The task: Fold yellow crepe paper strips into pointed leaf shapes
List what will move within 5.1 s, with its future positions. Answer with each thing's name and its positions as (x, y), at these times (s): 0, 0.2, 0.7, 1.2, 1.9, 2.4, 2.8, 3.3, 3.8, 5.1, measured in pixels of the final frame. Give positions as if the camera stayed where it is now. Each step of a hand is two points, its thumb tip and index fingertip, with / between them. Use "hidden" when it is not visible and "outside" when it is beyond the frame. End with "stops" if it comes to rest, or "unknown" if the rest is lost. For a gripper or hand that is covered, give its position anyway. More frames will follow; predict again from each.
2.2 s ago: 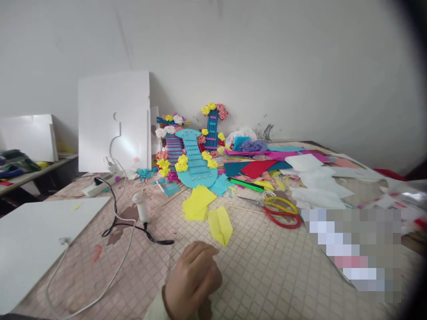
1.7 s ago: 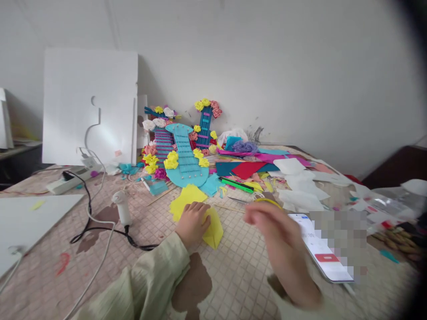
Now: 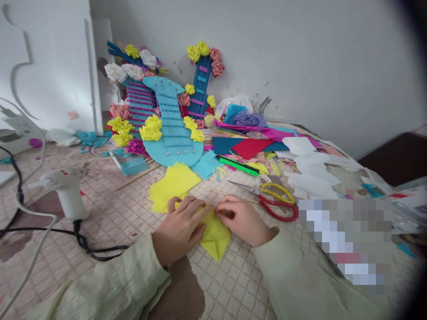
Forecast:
left hand: (203, 224)/(216, 210) (202, 223)/(216, 211) (203, 224)/(217, 213) (204, 223)/(218, 210) (206, 224)/(217, 212) (206, 224)/(218, 214) (205, 224)/(220, 213) (203, 225)/(219, 214) (203, 219)/(212, 201) (204, 218)/(212, 212)
right hand: (221, 214)/(214, 217) (221, 213)/(213, 216) (219, 215)/(211, 219) (219, 215)/(213, 221) (220, 216)/(213, 221) (220, 213)/(212, 216) (219, 215)/(215, 218) (230, 222)/(232, 229) (219, 209)/(214, 209) (218, 218)/(211, 219)

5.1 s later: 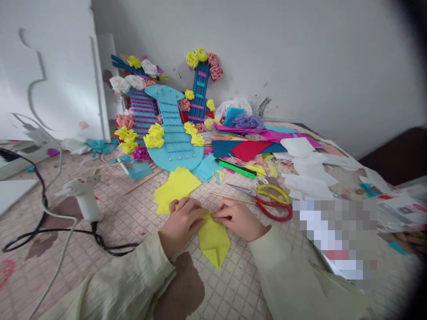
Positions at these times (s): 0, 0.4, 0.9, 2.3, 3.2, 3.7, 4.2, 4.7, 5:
folded yellow crepe paper leaf: (214, 239) (214, 239) (214, 239) (211, 246) (211, 246) (211, 246) (212, 247) (216, 248) (216, 248)
left hand: (204, 219)/(212, 213) (203, 220)/(206, 209) (203, 221)/(204, 214) (206, 229)/(214, 228) (204, 230)/(215, 229) (205, 232)/(214, 229) (207, 235)/(216, 231) (213, 245)/(216, 235) (214, 253)/(220, 238)
right hand: (216, 219)/(211, 220) (216, 219)/(211, 220) (216, 216)/(210, 211) (215, 216)/(210, 216) (216, 217)/(209, 221) stops

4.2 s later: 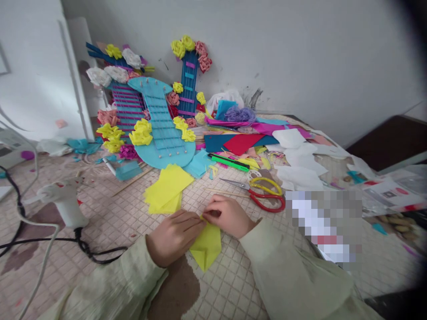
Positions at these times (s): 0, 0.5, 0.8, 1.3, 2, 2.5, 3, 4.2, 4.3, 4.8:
folded yellow crepe paper leaf: (206, 244) (209, 241) (207, 237) (205, 229) (202, 225) (206, 232) (208, 236) stops
left hand: (200, 232)/(210, 228) (206, 242)/(210, 231) (208, 250)/(213, 234) (205, 262)/(210, 238) (192, 243)/(204, 230) (199, 240)/(211, 221) (201, 239)/(211, 224) (201, 236)/(209, 221) (201, 237)/(209, 222) (202, 242)/(213, 225)
right hand: (205, 215)/(204, 216) (204, 215)/(203, 216) (207, 215)/(202, 216) (208, 215)/(200, 213) (209, 213)/(201, 210) (213, 223)/(205, 223) (214, 224)/(205, 225) stops

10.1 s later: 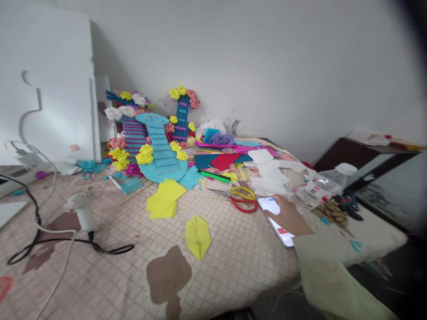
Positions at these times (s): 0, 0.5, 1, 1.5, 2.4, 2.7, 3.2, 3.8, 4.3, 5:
folded yellow crepe paper leaf: (197, 236) (197, 236) (198, 236) (199, 227) stops
right hand: (267, 210)/(272, 197) (263, 210)/(275, 196) (223, 225)/(219, 219) (218, 227)/(210, 217) (215, 233)/(211, 235) (215, 232)/(212, 233) (215, 232)/(214, 232) (214, 229)/(216, 231) stops

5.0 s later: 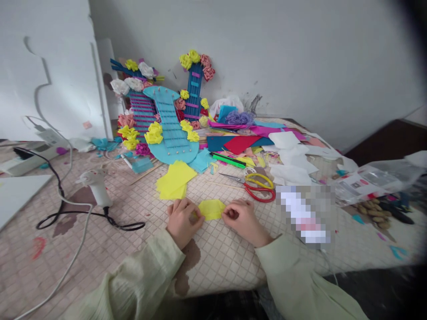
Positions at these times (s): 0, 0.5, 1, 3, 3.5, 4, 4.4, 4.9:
folded yellow crepe paper leaf: (211, 210) (210, 209) (211, 209) (211, 210) (210, 212) (204, 213) (204, 217) (206, 204)
right hand: (225, 214)/(227, 218) (224, 217)/(217, 219) (225, 221)/(214, 222) (235, 222)/(224, 221) (235, 214)/(224, 207) (203, 209)/(198, 202) (204, 206)/(202, 206) (215, 193)/(216, 194)

